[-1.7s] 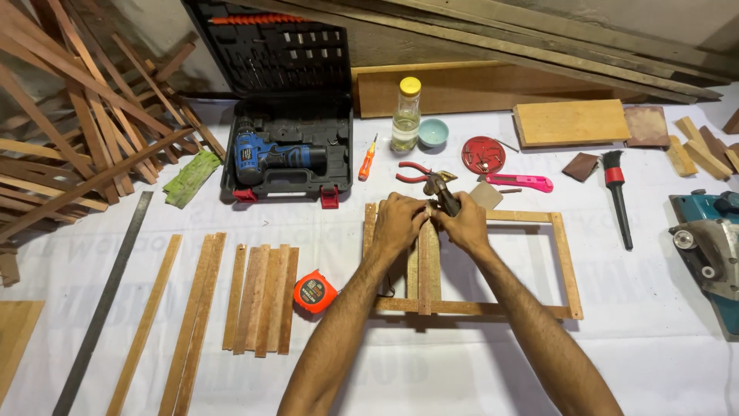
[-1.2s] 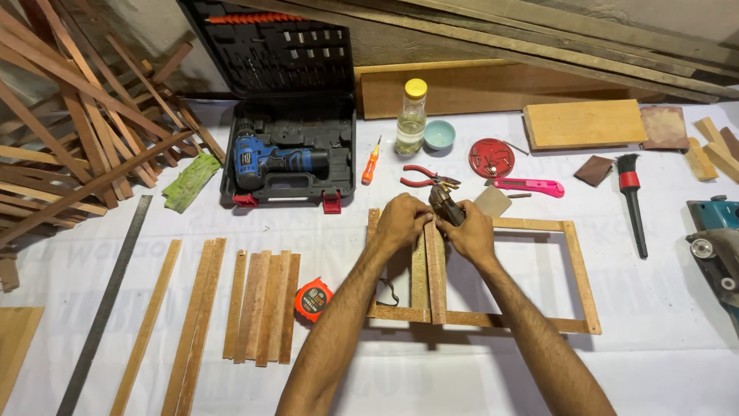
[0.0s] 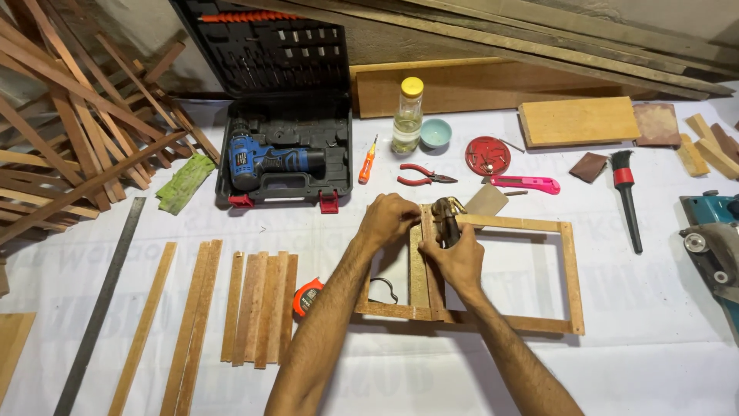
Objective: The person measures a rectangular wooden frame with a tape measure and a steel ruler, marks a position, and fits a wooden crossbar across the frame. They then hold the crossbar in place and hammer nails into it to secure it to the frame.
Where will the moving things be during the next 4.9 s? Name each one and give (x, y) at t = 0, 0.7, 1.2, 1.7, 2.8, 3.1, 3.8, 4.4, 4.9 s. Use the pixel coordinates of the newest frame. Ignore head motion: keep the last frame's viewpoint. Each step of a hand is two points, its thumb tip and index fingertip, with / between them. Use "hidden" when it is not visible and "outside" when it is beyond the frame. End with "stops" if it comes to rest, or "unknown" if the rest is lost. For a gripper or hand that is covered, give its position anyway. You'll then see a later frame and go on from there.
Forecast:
claw hammer: (447, 221) (447, 222) (446, 223) (446, 223) (445, 223) (448, 221) (444, 210) (448, 209) (455, 204)
rectangular wooden frame: (468, 270) (478, 257) (476, 258) (475, 258) (476, 257) (478, 257) (480, 258) (481, 258) (474, 257)
left hand: (419, 218)/(419, 213) (416, 219)/(418, 213) (423, 207)/(422, 202) (422, 209)/(425, 207) (427, 216)/(422, 211) (426, 216)/(421, 211) (427, 216)/(422, 213) (428, 217)/(419, 213) (435, 233)/(415, 222)
right hand: (421, 243)/(450, 234) (428, 243)/(450, 232) (425, 243)/(449, 232) (424, 243)/(448, 232) (424, 245)/(448, 233) (427, 237)/(450, 227) (437, 224)/(452, 224) (441, 220)/(455, 220) (450, 218)/(460, 221)

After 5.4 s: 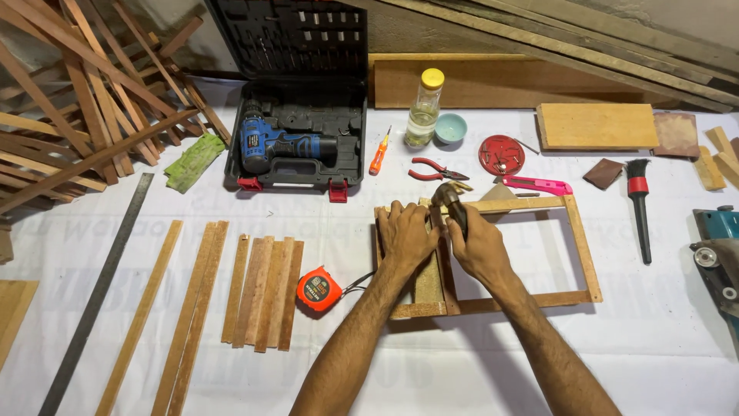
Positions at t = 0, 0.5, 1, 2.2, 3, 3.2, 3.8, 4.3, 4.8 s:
claw hammer: (453, 207) (456, 203) (453, 205) (487, 198) (494, 200) (515, 207) (463, 219) (459, 220) (457, 206)
left hand: (441, 226)/(426, 216) (442, 228)/(426, 215) (436, 228)/(424, 215) (439, 218)/(418, 204) (433, 248)/(429, 207) stops
right hand: (454, 218)/(463, 208) (453, 216)/(462, 207) (451, 219)/(457, 207) (474, 211)/(483, 217) (500, 216)/(490, 200) (505, 197)/(507, 192) (450, 186)/(451, 200) (447, 190)/(455, 202) (444, 170)/(450, 189)

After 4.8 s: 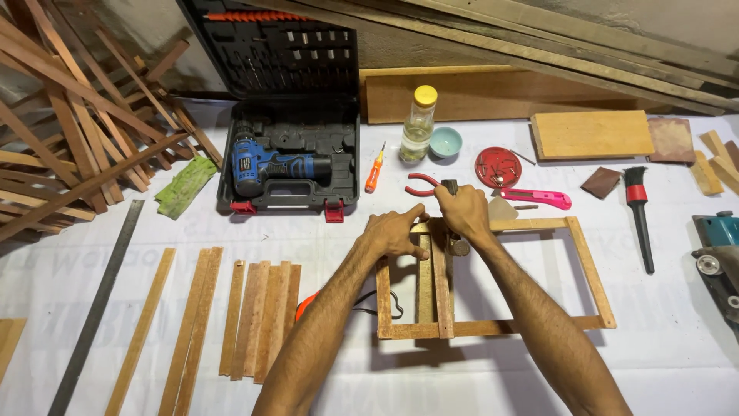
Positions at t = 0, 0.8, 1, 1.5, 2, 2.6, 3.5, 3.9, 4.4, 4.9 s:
claw hammer: (455, 222) (456, 227) (463, 241) (456, 233) (451, 243) (450, 240) (495, 255) (534, 269) (516, 286) (492, 258)
rectangular wooden frame: (488, 276) (490, 275) (487, 275) (487, 275) (484, 279) (483, 279) (485, 284) (487, 282) (485, 293) (458, 272)
wooden crossbar strip: (442, 278) (443, 279) (442, 279) (441, 278) (436, 282) (432, 280) (423, 283) (425, 279) (419, 292) (395, 283)
left hand: (429, 262)/(422, 219) (429, 263)/(422, 221) (428, 262)/(422, 220) (427, 262)/(421, 221) (421, 263)/(420, 221) (422, 260)/(419, 220) (424, 242)/(420, 214) (446, 329)/(423, 287) (446, 333)/(418, 291) (427, 332)/(397, 300)
right hand: (440, 186)/(447, 205) (446, 189)/(454, 210) (453, 205)/(458, 216) (442, 205)/(442, 214) (429, 219)/(438, 222) (427, 215)/(437, 219) (500, 230)/(497, 239) (525, 282)/(534, 259) (507, 299)/(517, 277) (484, 268)/(494, 249)

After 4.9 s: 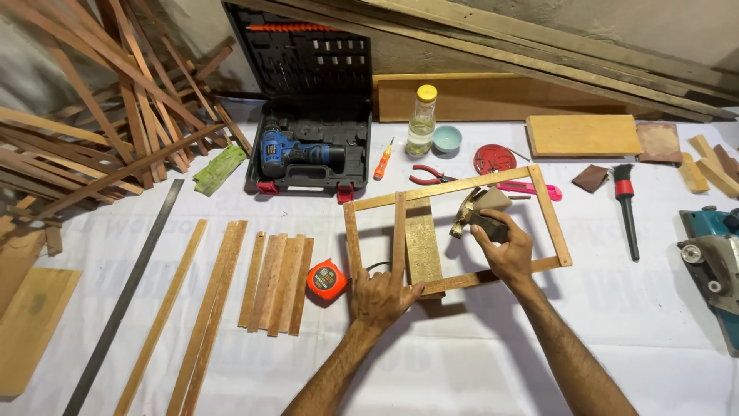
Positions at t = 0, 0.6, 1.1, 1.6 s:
claw hammer: (482, 221) (435, 201) (418, 196) (415, 206)
right hand: (474, 228)/(483, 214) (464, 189)/(452, 187) (419, 216)/(420, 211) (416, 231)/(416, 221)

